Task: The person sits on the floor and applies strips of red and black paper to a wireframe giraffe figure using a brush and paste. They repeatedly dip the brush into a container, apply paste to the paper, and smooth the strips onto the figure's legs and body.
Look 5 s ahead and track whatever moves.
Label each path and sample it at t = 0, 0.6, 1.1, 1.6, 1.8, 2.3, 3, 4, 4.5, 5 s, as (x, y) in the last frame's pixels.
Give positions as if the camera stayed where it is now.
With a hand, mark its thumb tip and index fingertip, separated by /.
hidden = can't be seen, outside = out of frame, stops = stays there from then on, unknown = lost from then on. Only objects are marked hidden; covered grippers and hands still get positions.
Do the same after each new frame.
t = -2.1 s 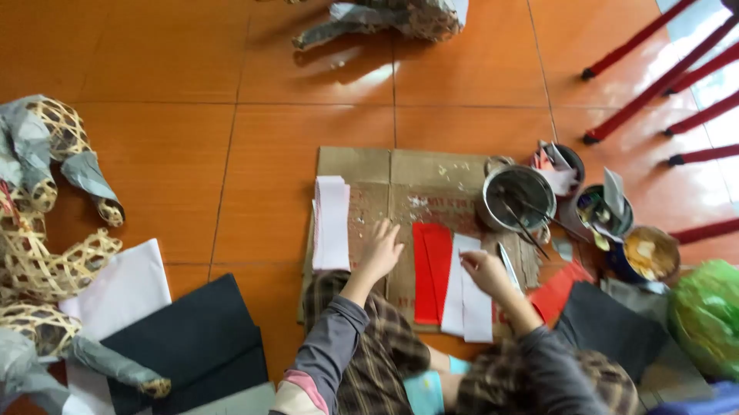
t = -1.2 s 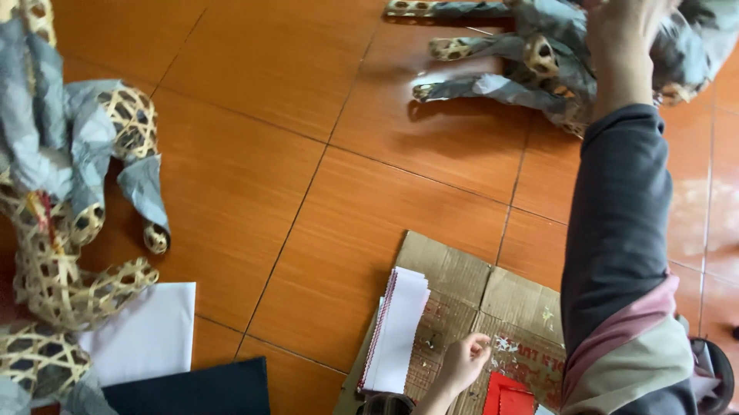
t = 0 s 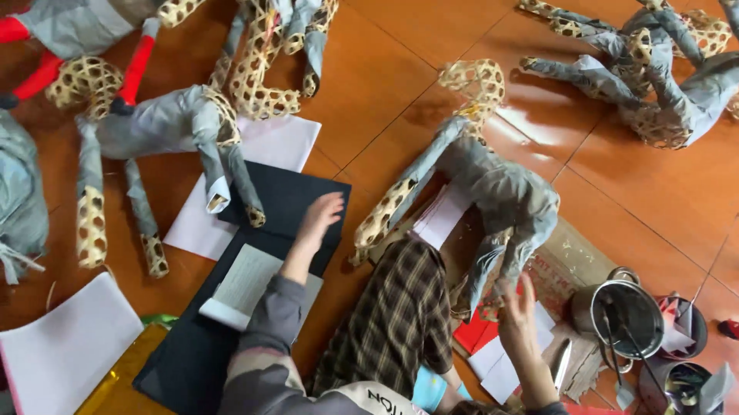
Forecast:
bamboo giraffe figure covered in grey paper: (499, 184) (500, 170) (522, 185) (501, 192) (493, 183) (490, 173) (517, 150) (513, 163) (500, 162) (504, 159)
paste brush: (612, 348) (612, 348) (612, 348) (612, 348) (612, 348) (588, 325) (565, 303) (598, 182) (669, 246) (588, 308)
left hand: (333, 200)/(340, 196) (404, 190)/(404, 178) (380, 219)/(373, 214) (376, 222)/(373, 222) (375, 220)/(371, 219) (374, 225)/(368, 193) (437, 195)/(448, 189) (626, 123)/(536, 136) (530, 169)/(537, 160) (489, 212)/(531, 174)
right hand: (511, 315)/(502, 281) (509, 269)/(513, 257) (468, 266)/(479, 263) (463, 273)/(478, 268) (468, 270)/(489, 262) (643, 280)/(644, 266) (556, 324)/(552, 320) (640, 223)/(644, 212) (664, 305)/(672, 297) (560, 317)/(574, 303)

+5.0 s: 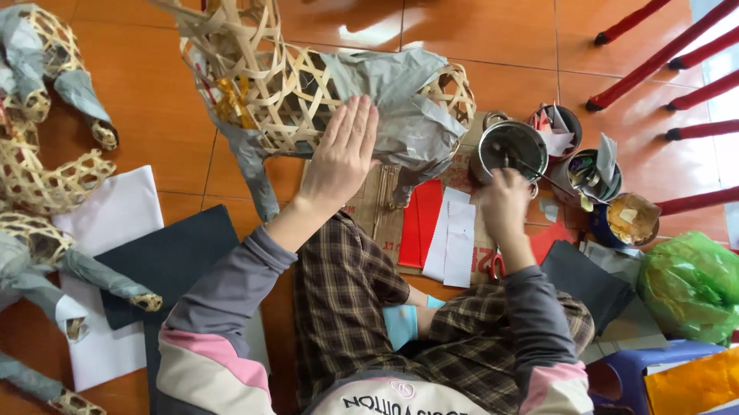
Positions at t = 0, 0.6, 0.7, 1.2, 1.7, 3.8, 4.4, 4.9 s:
bamboo giraffe figure covered in grey paper: (346, 106) (339, 125) (338, 127) (370, 52) (366, 102) (353, 121) stops
paste brush: (506, 165) (509, 194) stops
black paper square: (589, 282) (589, 282) (589, 282) (589, 282) (589, 282) (614, 295) (427, 251) (425, 248)
red paper strip with white back: hidden hidden hidden hidden hidden (322, 188) (322, 188) (283, 221)
left hand: (373, 159)/(376, 107) (281, 217)/(230, 212) (300, 230)/(255, 222) (253, 166)/(203, 149) (405, 202)/(379, 184) (309, 242)/(298, 245) (292, 239)/(288, 233) (260, 244)/(244, 234)
right hand: (490, 191)/(492, 172) (410, 223)/(429, 190) (401, 223)/(418, 190) (407, 214)/(401, 209) (446, 268)/(449, 257) (626, 295)/(629, 295) (409, 280)/(403, 259) (385, 287)/(382, 285)

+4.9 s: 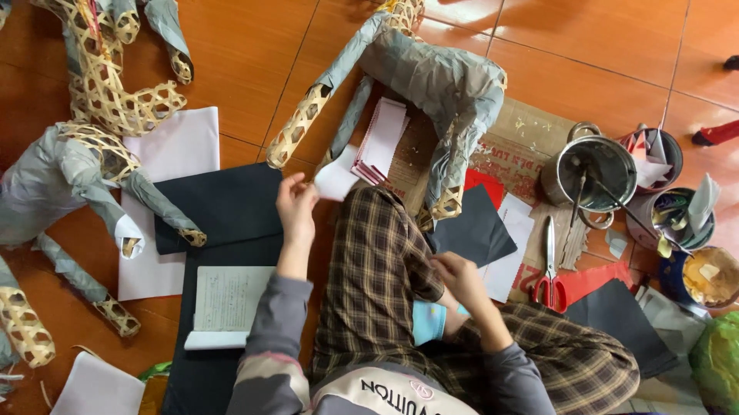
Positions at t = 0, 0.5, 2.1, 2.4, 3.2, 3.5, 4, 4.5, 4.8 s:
black paper square: (473, 231) (473, 231) (473, 231) (473, 241) (464, 245) (436, 237) (435, 224) (449, 232) (448, 228)
red paper strip with white back: (344, 171) (373, 220) outside (485, 385) stops
long white paper strip: hidden hidden outside (474, 396) (474, 396) (474, 396) hidden hidden hidden
left hand: (317, 188)/(304, 174) (390, 252)/(393, 246) (513, 398)/(537, 392) (488, 304)/(502, 292) (466, 240)/(470, 248) (443, 224)/(451, 226) (473, 253)/(457, 230) (466, 241)/(460, 227) (469, 238)/(463, 227)
right hand: (432, 265)/(429, 262) (390, 262)/(388, 251) outside (531, 268)/(547, 268) (526, 274)/(536, 261) (534, 277)/(546, 252) (501, 227)/(505, 229) (496, 253)/(517, 215) (492, 232)/(508, 225)

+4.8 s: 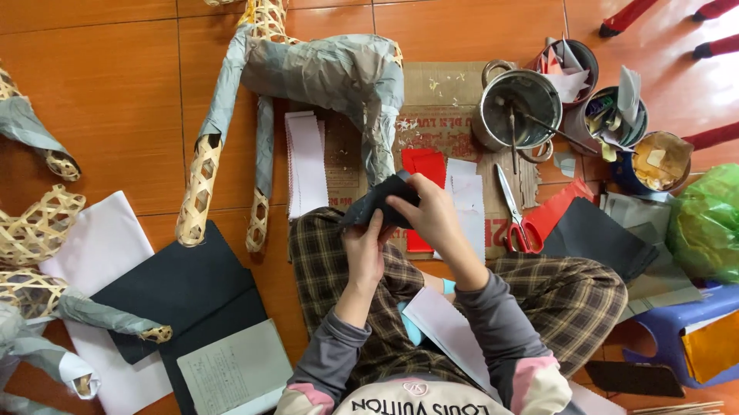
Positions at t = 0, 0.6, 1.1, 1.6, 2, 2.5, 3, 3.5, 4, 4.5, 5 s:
bamboo giraffe figure covered in grey paper: (323, 73) (323, 73) (319, 73) (318, 70) (320, 73) (319, 71) (322, 71) (322, 74) (342, 63) stops
black paper square: (381, 202) (382, 204) (389, 205) (400, 201) (397, 198) (386, 202) (385, 208) (395, 209) (400, 209) stops
red paper strip with white back: (453, 337) (453, 337) (453, 337) (453, 337) (453, 337) (453, 337) (453, 337) (463, 337) (536, 285) (584, 243) (581, 242)
left hand: (379, 213)/(373, 203) (380, 172)/(372, 171) (397, 174)/(366, 152) (411, 181)/(371, 149) (397, 178)/(387, 169) (404, 174)/(394, 166) (404, 178)/(396, 177) (404, 183)/(404, 163) (419, 179)/(408, 182) (419, 175)/(416, 173) (418, 177)/(410, 168)
right hand: (391, 200)/(405, 186) (386, 180)/(394, 177) (384, 179)/(386, 173) (431, 210)/(422, 201) (395, 191)/(408, 190) (396, 188)/(404, 175) (395, 197)/(388, 161) (461, 324)/(458, 291) (506, 182)/(498, 174) (496, 96)/(502, 100) (488, 133)/(491, 95)

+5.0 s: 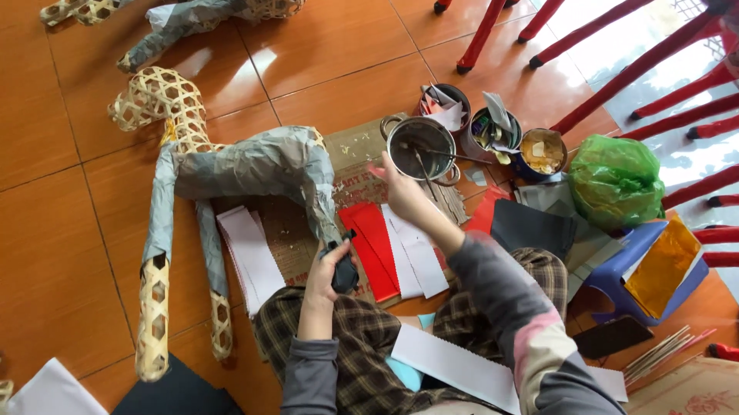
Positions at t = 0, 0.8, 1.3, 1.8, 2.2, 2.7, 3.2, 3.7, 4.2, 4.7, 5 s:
black paper square: (344, 271) (341, 283) (339, 293) stops
red paper strip with white back: (497, 254) (395, 249) (367, 246) (353, 243) (350, 246) (358, 249) (359, 252) (376, 264) (325, 270) (305, 274) (286, 276)
left hand: (348, 243)/(339, 237) (303, 284)/(321, 258) (321, 264)/(317, 256) (307, 264)/(310, 269) (313, 269)/(316, 277) (322, 279)/(320, 261) (356, 267)/(334, 257) (354, 267)/(338, 257) (337, 271)/(304, 252) (303, 287)/(313, 296) (264, 268)/(251, 266)
right hand: (391, 188)/(382, 159) (342, 280)/(325, 260) (376, 262)/(371, 295) (364, 247)/(364, 238) (362, 252)/(365, 245) (363, 255)/(367, 243) (362, 256)/(364, 251) (334, 252)/(335, 258) (322, 240)/(314, 243) (312, 239)/(313, 243) (316, 242)/(319, 246)

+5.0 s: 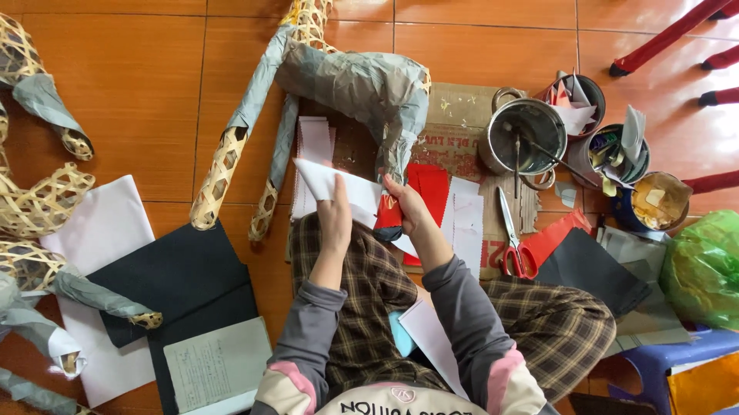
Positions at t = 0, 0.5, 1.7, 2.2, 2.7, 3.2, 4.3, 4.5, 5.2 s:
red paper strip with white back: (352, 194) (421, 159) (423, 208) (378, 191) (416, 164) (439, 173) (424, 134) (444, 154) (426, 173)
left hand: (341, 174)/(327, 169) (459, 208)/(447, 200) (413, 205)/(392, 179) (388, 193)/(349, 162) (459, 140)/(480, 121) (413, 190)/(385, 164) (464, 136)/(469, 112) (425, 160)/(407, 129) (411, 170)/(402, 170)
right hand: (389, 177)/(389, 183) (402, 190)/(413, 180) (397, 176)/(389, 180) (402, 156)/(378, 160) (394, 182)/(418, 172) (410, 182)/(408, 202) (386, 174)/(410, 153) (424, 162)/(428, 161) (384, 227)/(407, 197)

